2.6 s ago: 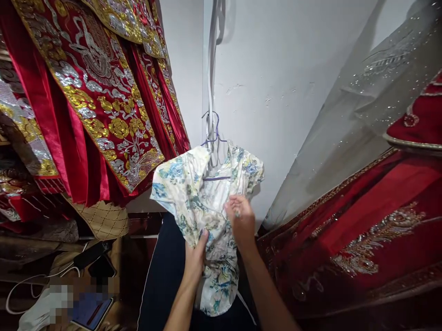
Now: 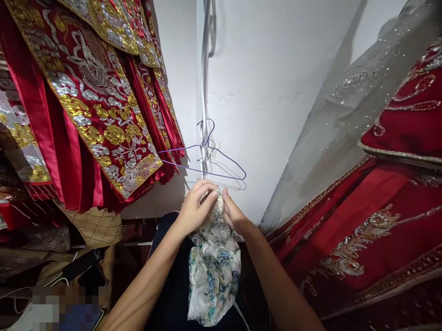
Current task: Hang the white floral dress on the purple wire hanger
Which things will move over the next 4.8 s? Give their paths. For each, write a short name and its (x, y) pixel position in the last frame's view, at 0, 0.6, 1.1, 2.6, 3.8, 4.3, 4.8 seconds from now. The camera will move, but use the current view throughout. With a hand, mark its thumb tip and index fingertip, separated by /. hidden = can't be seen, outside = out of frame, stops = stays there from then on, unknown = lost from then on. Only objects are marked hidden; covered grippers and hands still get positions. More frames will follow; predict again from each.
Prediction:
white floral dress: (214, 253) (205, 238) (210, 231) (212, 219) (176, 266) (201, 218) (197, 221)
purple wire hanger: (205, 156) (205, 156) (215, 160) (208, 152) (174, 182) (200, 145) (197, 157)
left hand: (217, 191)/(220, 192) (168, 218)/(163, 217) (175, 181)/(171, 184) (166, 166)/(167, 172) (203, 169)/(217, 168) (166, 191)/(178, 192) (185, 219)/(192, 213)
right hand: (222, 188)/(204, 198) (221, 174)/(218, 177) (248, 182)/(245, 183) (271, 170)/(259, 172) (203, 197)/(203, 173) (233, 166)/(237, 146) (219, 216)/(215, 217)

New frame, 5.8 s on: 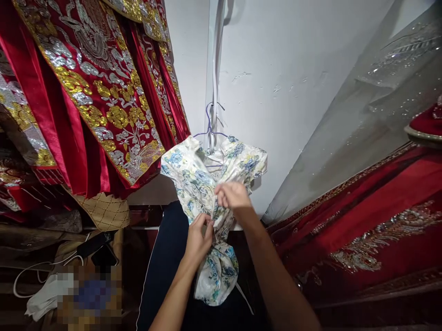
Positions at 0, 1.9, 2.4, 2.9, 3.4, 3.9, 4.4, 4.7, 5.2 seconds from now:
white floral dress: (213, 210) (213, 237) (212, 227) (212, 225) (211, 223) (221, 209) (217, 212) (228, 202) (199, 259)
purple wire hanger: (211, 140) (211, 140) (211, 140) (211, 140) (218, 144) (213, 134) (209, 136) (204, 122) (200, 175)
left hand: (211, 223)/(212, 229) (221, 178)/(223, 170) (180, 189)/(176, 195) (169, 176)/(169, 179) (175, 156)/(183, 149) (169, 143)/(168, 144) (178, 144)/(177, 151) (181, 140)/(180, 140) (221, 176)/(218, 169)
right hand: (218, 187)/(215, 193) (223, 184)/(209, 184) (233, 164)/(229, 165) (237, 166)/(236, 167) (242, 171)/(239, 166) (263, 157)/(262, 159) unknown

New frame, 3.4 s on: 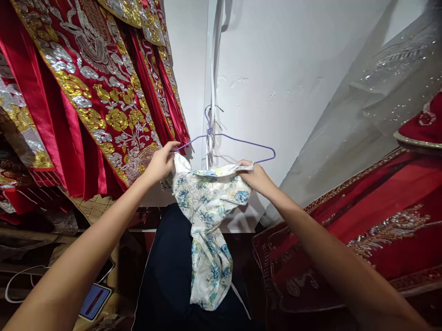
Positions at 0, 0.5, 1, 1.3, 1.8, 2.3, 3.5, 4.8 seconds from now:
white floral dress: (209, 225) (218, 211) (214, 214) (226, 204) (197, 261) (212, 206) (209, 205) (217, 220)
purple wire hanger: (215, 147) (211, 138) (207, 139) (201, 126) (197, 177) (236, 137) (212, 148) (212, 148)
left hand: (173, 158)/(181, 150) (167, 145)/(166, 146) (176, 146)/(175, 153) (179, 142)/(179, 142) (219, 178)/(216, 172) (174, 168)/(184, 174) (211, 223)/(212, 226) unknown
right hand: (239, 173)/(237, 168) (260, 159)/(260, 162) unknown

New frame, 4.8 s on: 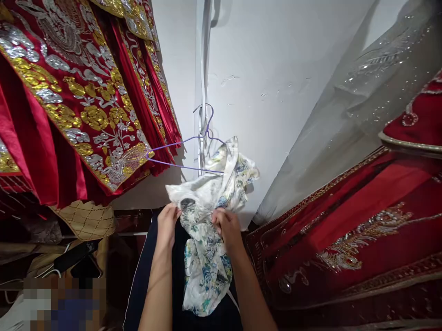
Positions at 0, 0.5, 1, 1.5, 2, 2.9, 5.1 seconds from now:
white floral dress: (209, 223) (204, 252) (207, 238) (202, 229) (207, 230) (201, 229) (205, 216)
purple wire hanger: (200, 150) (200, 150) (200, 150) (200, 150) (200, 150) (221, 151) (204, 143)
right hand: (214, 210)/(215, 224) (208, 197)/(213, 193) (234, 173)/(240, 169) (225, 169)/(228, 173) (236, 172)/(238, 178) (240, 184)/(234, 171) (238, 171)/(230, 168)

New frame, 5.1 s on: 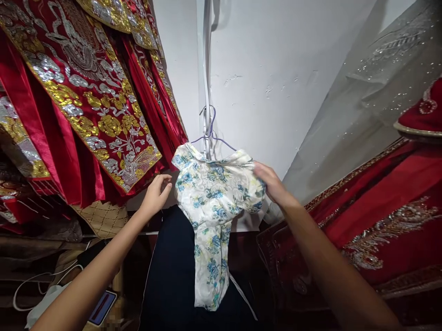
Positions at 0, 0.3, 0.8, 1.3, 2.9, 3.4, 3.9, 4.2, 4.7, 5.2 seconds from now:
white floral dress: (213, 213) (220, 203) (206, 247) (188, 225) (202, 220) (207, 210) (206, 205) (208, 212) (210, 211) (215, 234)
purple wire hanger: (209, 143) (222, 124) (194, 177) (137, 180) (201, 150) stops
left hand: (172, 184)/(174, 179) (187, 170)/(185, 159) (201, 194)/(201, 195) (136, 170)/(142, 171) (196, 200)/(196, 193) (209, 222)/(210, 225) (212, 204)/(211, 200) (205, 151)/(208, 148) (166, 185)/(167, 190) (199, 195)/(202, 196)
right hand: (244, 169)/(237, 167) (275, 151)/(267, 149) (215, 211)/(215, 212) (223, 158)/(221, 141) (206, 204)/(208, 216) (208, 213)/(213, 228) (210, 140)/(209, 151) (206, 153)/(205, 163) (207, 204)/(206, 214) (222, 208)/(226, 221)

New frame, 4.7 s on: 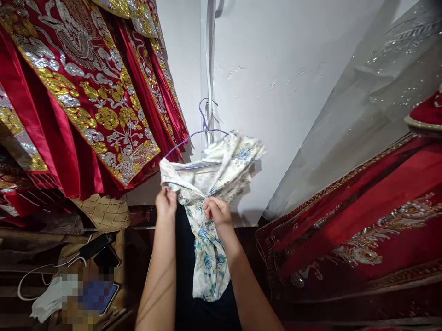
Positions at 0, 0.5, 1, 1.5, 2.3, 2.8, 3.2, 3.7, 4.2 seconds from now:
white floral dress: (211, 207) (215, 229) (211, 244) (211, 224) (214, 211) (212, 206) (214, 204) (194, 256) (210, 205)
purple wire hanger: (204, 144) (204, 144) (204, 144) (204, 144) (205, 135) (204, 130) (200, 127) (171, 168) (232, 130)
left hand: (166, 181)/(167, 185) (200, 190)/(203, 192) (210, 192)/(218, 193) (173, 196)/(165, 197) (165, 147)/(172, 143) (175, 140)/(179, 139) (166, 138)/(165, 151) (194, 148)/(201, 155) unknown
right hand: (207, 200)/(206, 209) (223, 204)/(226, 216) unknown

